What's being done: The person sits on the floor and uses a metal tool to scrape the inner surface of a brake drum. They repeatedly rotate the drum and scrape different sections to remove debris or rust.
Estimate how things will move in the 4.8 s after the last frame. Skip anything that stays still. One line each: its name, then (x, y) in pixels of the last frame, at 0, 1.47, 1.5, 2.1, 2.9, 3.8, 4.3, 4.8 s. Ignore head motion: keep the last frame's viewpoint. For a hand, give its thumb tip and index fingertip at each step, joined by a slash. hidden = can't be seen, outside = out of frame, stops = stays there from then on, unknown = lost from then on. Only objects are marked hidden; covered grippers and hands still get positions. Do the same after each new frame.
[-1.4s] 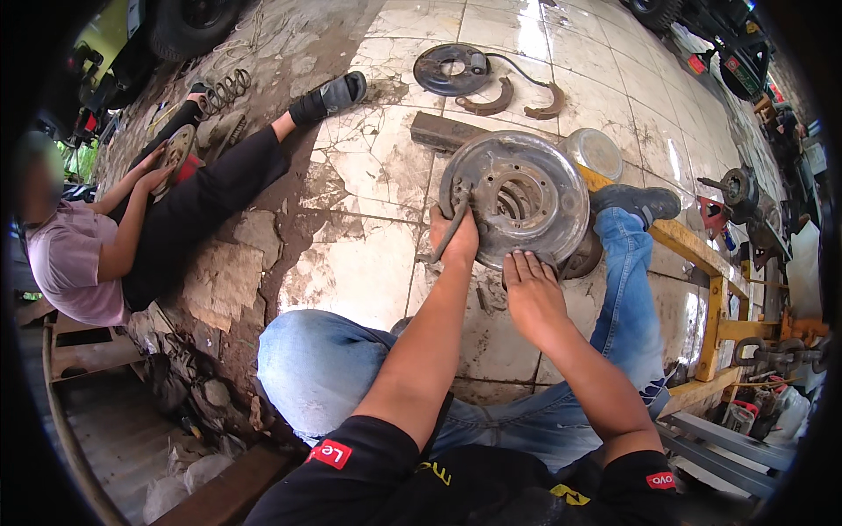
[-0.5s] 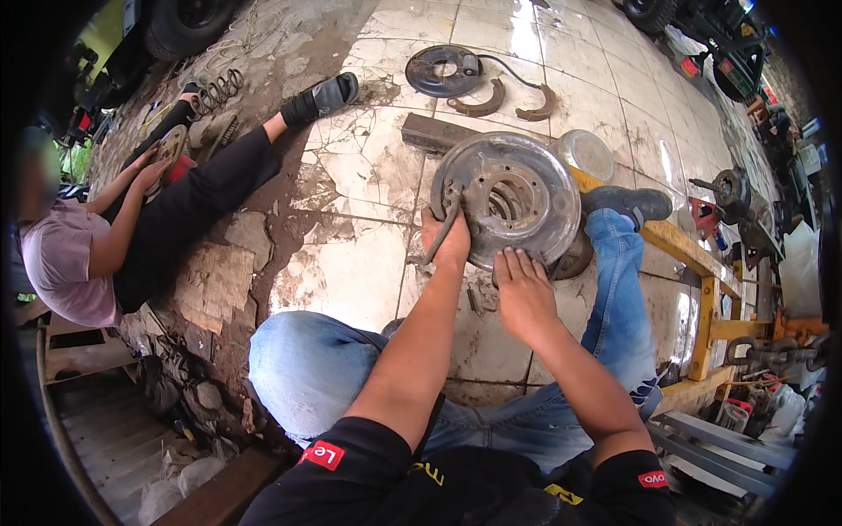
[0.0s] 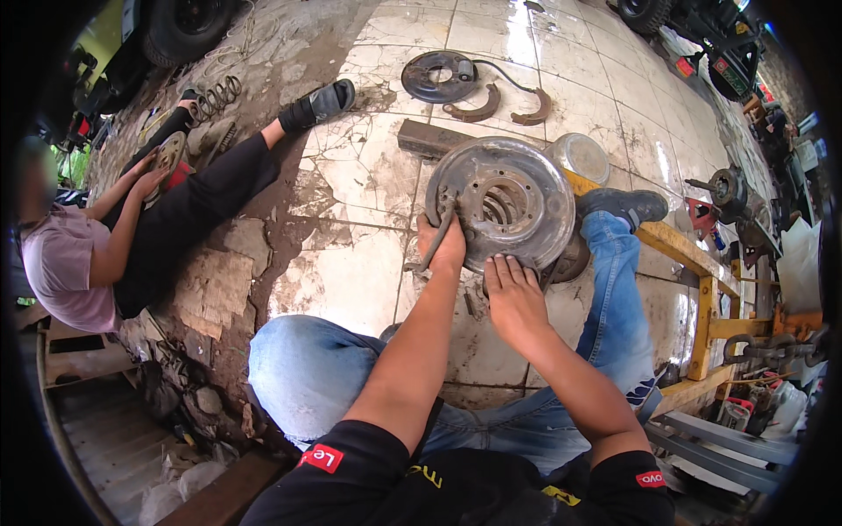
dark piece of sandpaper: (513, 266) (521, 261) (521, 261) (525, 255) (526, 255) (532, 255) (536, 257) (552, 248)
right hand: (500, 286)/(497, 256) (497, 280)/(499, 257) (497, 279)/(500, 257) (504, 280)/(508, 254) (508, 280)/(509, 255) (513, 279)/(513, 255) (516, 278)/(512, 255) (546, 270)/(529, 247)

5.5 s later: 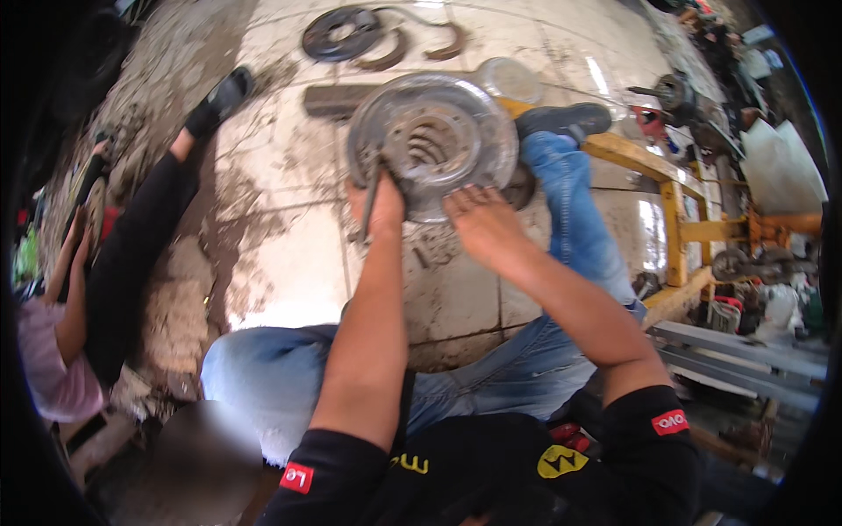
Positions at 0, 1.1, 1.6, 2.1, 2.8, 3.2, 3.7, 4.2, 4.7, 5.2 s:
dark piece of sandpaper: (471, 195) (470, 198) (461, 203) (465, 193) (471, 200) (473, 200) (476, 206) (495, 187) (476, 187) (476, 196)
left hand: (378, 164)/(357, 178) (372, 167)/(357, 174) (379, 163)/(354, 171) (383, 160)/(361, 169) (384, 161)/(361, 169) (390, 161)/(369, 168) (395, 160)/(372, 167) (385, 159)/(364, 167) stops
right hand: (463, 223)/(451, 200) (459, 231)/(446, 203) (457, 227)/(443, 200) (460, 222)/(447, 200) (463, 223)/(455, 202) (467, 225)/(456, 203) (467, 232)/(456, 206) (493, 214)/(472, 196) (466, 223)/(449, 200) (467, 224)/(448, 204)

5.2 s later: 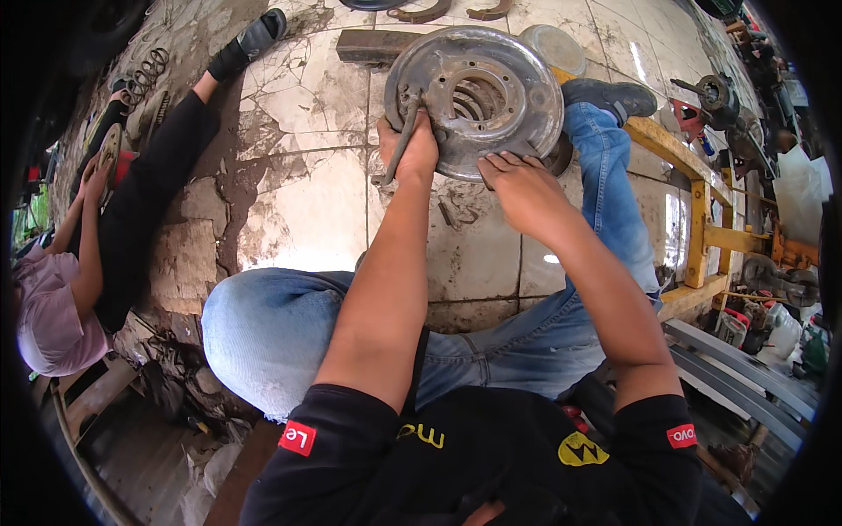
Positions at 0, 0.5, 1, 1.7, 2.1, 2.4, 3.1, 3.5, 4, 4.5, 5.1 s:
dark piece of sandpaper: (514, 158) (513, 162) (510, 158) (518, 153) (515, 162) (515, 163) (506, 153) (506, 165) (501, 158) (499, 155) (493, 163)
right hand: (502, 185)/(484, 162) (511, 192)/(485, 163) (499, 186)/(484, 164) (502, 183)/(492, 163) (499, 184)/(487, 163) (502, 185)/(489, 166) (494, 179)/(485, 163) (493, 183)/(482, 164) (481, 185)/(476, 164) (484, 186)/(469, 158) (476, 186)/(468, 162)

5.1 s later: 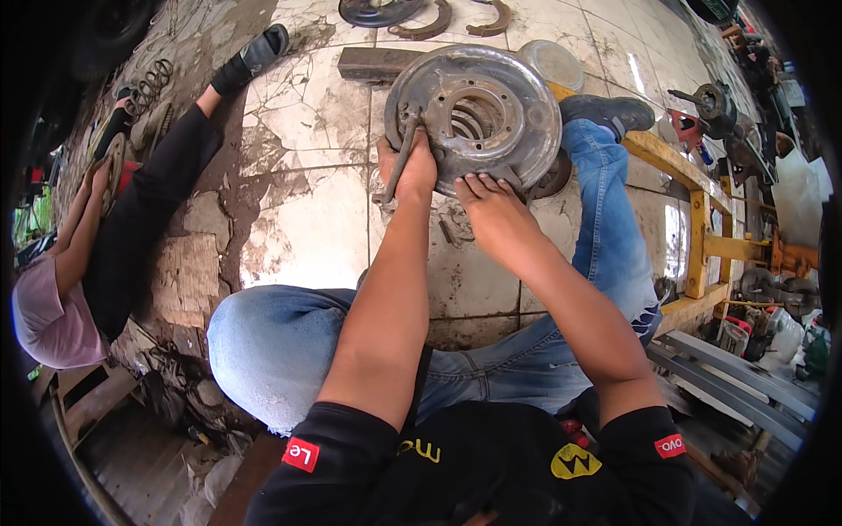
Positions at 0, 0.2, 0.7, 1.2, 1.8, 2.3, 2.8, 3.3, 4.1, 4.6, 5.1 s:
dark piece of sandpaper: (495, 179) (496, 171) (514, 167) (522, 171) (513, 174) (502, 180) (504, 171) (505, 166) (498, 185) (498, 187) (524, 172)
right hand: (477, 202)/(469, 178) (474, 201)/(468, 175) (500, 198)/(487, 174) (504, 201)/(491, 177) (497, 215)/(489, 175) (485, 205)/(478, 176) (486, 201)/(482, 173) (491, 197)/(484, 173) (490, 224)/(484, 178) (495, 219)/(485, 178) (515, 202)/(504, 169)

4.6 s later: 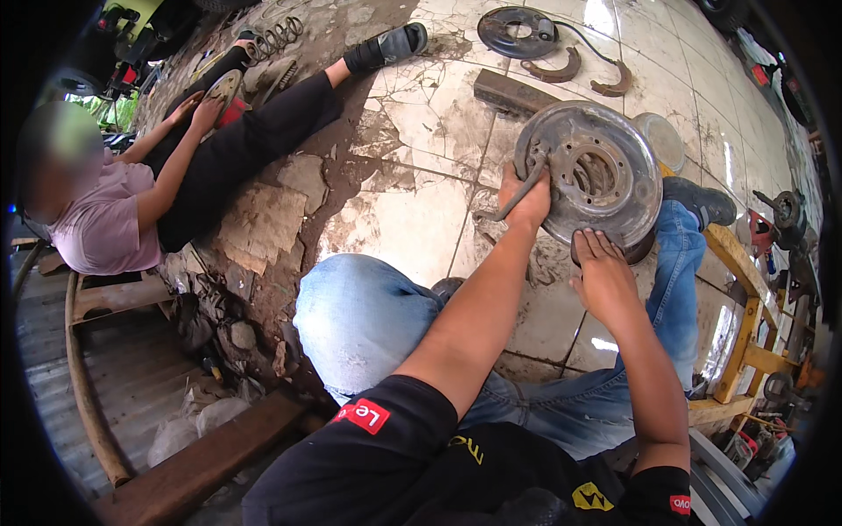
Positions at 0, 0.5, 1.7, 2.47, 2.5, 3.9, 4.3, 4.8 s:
dark piece of sandpaper: (592, 242) (617, 236) (609, 238) (605, 243) (606, 245) (602, 235) (608, 230) (614, 235)
right hand: (580, 270)/(583, 231) (601, 260)/(601, 228) (596, 263)/(595, 230) (587, 279)/(589, 234) (589, 275)/(591, 231) (594, 261)/(584, 226) (593, 251)/(588, 228) (597, 251)/(597, 231)

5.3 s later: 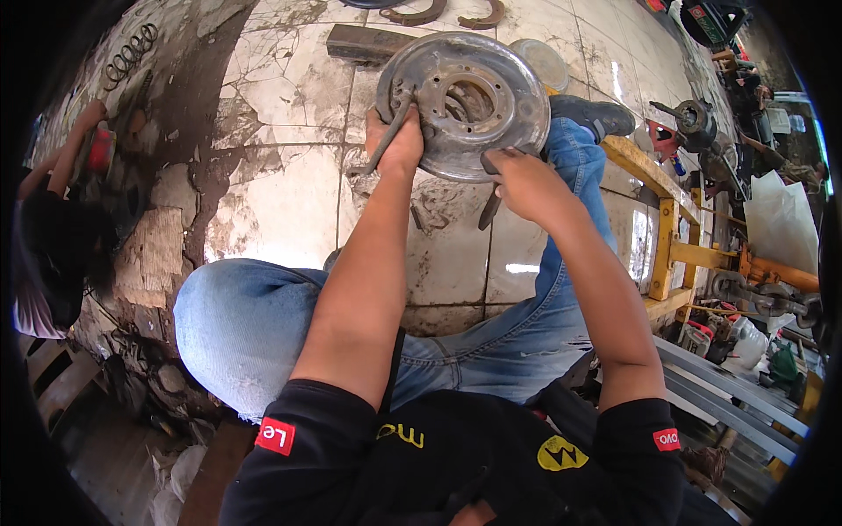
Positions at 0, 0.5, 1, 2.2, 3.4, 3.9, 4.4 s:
round metal brake backing plate: (463, 108) (465, 106) (459, 107) (465, 106) (464, 104) (469, 107) (436, 103)
dark piece of sandpaper: (497, 160) (505, 164) (501, 172) (487, 164) (487, 156) (488, 167) (465, 166)
left hand: (414, 104)/(390, 111) (411, 105)/(386, 112) (400, 107)/(381, 107) (409, 104)/(389, 106) (410, 102)/(392, 104) (418, 101)/(397, 102) (377, 104)/(364, 103)
right hand: (500, 182)/(491, 159) (490, 191)/(484, 159) (478, 190)/(475, 162) (464, 190)/(459, 162) (477, 182)/(465, 154) (477, 189)/(467, 160) (457, 188)/(443, 159)

